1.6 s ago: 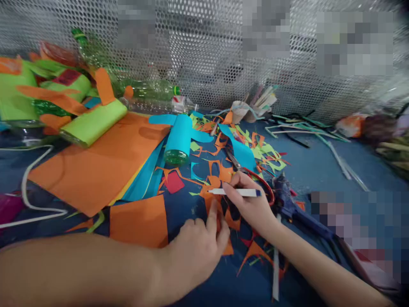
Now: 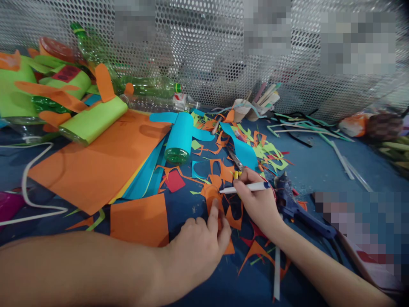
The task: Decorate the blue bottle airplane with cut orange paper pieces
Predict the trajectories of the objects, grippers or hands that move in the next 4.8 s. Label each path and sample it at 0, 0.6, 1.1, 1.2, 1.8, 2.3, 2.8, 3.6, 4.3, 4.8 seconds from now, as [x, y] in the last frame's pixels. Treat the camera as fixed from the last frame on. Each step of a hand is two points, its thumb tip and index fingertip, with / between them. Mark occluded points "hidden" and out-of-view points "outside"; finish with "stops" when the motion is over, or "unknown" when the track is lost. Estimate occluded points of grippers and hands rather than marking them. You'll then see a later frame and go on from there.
white marker pen: [245, 188] [248, 185] [246, 185] [246, 185] [239, 189] [232, 194] [231, 194] [241, 191] [244, 190] [231, 195]
orange paper strip: [216, 213] [216, 214] [208, 227] [208, 226] [211, 202] [219, 224] [220, 226] [220, 224] [217, 213] [215, 210]
left hand: [213, 237]/[224, 218] [213, 234]/[225, 217] [216, 244]/[220, 232] [219, 253]/[224, 238] [229, 248]/[211, 215] [247, 274]/[213, 211] [249, 282]/[213, 210] [246, 277]/[212, 211] [248, 282]/[217, 211] [252, 296]/[219, 216]
right hand: [237, 181]/[248, 190] [239, 176]/[248, 187] [236, 175]/[246, 186] [236, 175]/[246, 186] [228, 181]/[237, 186] [221, 188]/[233, 193] [220, 188]/[230, 194] [231, 183]/[244, 193] [233, 180]/[245, 192] [221, 189]/[231, 195]

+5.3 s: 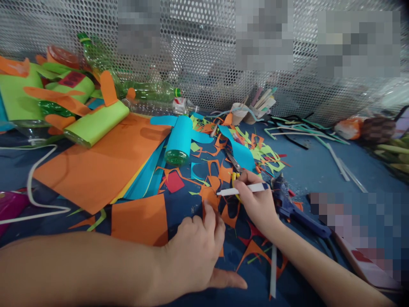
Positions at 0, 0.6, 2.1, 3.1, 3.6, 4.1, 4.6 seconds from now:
white marker pen: [243, 189] [238, 191] [250, 181] [239, 182] [229, 181] [224, 190] [222, 152]
translucent marker cap: hidden hidden [210, 176] [215, 184] [209, 183] [199, 189] hidden
left hand: [247, 291]/[217, 218] [243, 282]/[216, 217] [210, 179]/[213, 173] [217, 186]/[220, 184] [214, 160]/[216, 177] [202, 157]/[205, 176] [222, 195]/[212, 172]
right hand: [234, 180]/[244, 192] [234, 184]/[243, 192] [260, 167]/[262, 185] [242, 168]/[249, 184] [250, 165]/[238, 180] [229, 178]/[218, 187] [241, 172]/[234, 163]

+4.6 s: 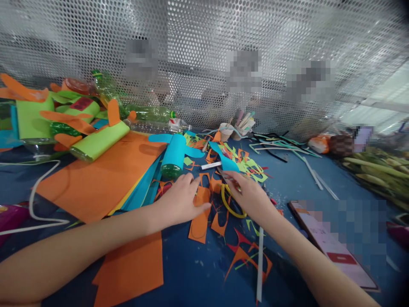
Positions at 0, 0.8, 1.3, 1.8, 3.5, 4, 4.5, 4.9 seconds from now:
orange paper strip: [200, 217] [204, 187] [223, 176] [222, 175] [221, 176] [218, 175] [209, 169] [205, 160]
yellow and red handled scissors: [226, 183] [234, 175] [239, 183] [239, 182] [238, 182] [239, 182] [240, 180] [242, 179]
left hand: [211, 204]/[203, 183] [211, 178]/[214, 177] [229, 157]/[226, 167] [228, 157]/[218, 170] [227, 158]/[223, 169] [226, 156]/[224, 166] [222, 153]/[219, 163] [218, 153]/[220, 157]
right hand: [228, 183]/[223, 175] [226, 186]/[229, 189] [235, 187]/[233, 199] [236, 194]/[228, 199] [235, 186]/[233, 201] [236, 186]/[237, 201] [235, 187]/[239, 199] [236, 185]/[243, 199]

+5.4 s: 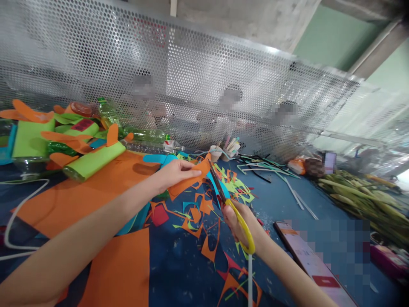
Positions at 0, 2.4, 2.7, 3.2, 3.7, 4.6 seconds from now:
orange paper strip: [189, 179] [190, 169] stops
yellow and red handled scissors: [224, 199] hidden [222, 209] stops
left hand: [203, 174]/[204, 175] [212, 178]/[211, 181] [213, 178]/[211, 182] [212, 176]/[211, 178] [212, 176]/[209, 179] [210, 173]/[207, 174]

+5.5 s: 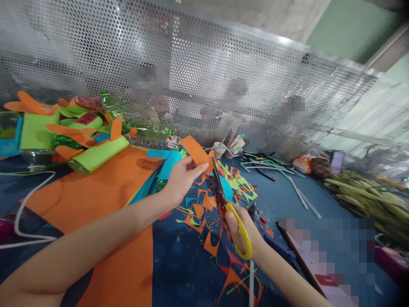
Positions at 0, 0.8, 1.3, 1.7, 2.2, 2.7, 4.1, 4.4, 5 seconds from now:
orange paper strip: [196, 153] [197, 153] [202, 151] [205, 152] [204, 153] [202, 153] [207, 197] [205, 193] [206, 198]
left hand: [210, 164]/[209, 163] [204, 158]/[207, 155] [207, 164]/[210, 158] [208, 167]/[211, 161] [208, 166]/[211, 162] [208, 166]/[210, 162] [213, 170]/[212, 172] stops

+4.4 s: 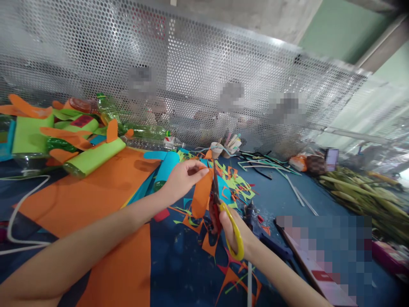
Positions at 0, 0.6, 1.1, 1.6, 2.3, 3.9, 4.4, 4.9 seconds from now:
orange paper strip: [202, 193] [203, 198] [208, 195] [208, 197] [202, 190] [201, 170] [198, 169] [185, 176]
left hand: [208, 170]/[208, 170] [209, 171]/[208, 173] [212, 176]/[211, 170] [212, 177]/[208, 169] [210, 175]/[205, 164] [205, 170]/[201, 171] [219, 186]/[215, 188] [209, 177]/[207, 193]
right hand: [217, 210]/[209, 216] [215, 209]/[216, 225] [219, 207]/[214, 221] [219, 206]/[218, 221] [219, 207]/[222, 218] [220, 202]/[225, 217] unknown

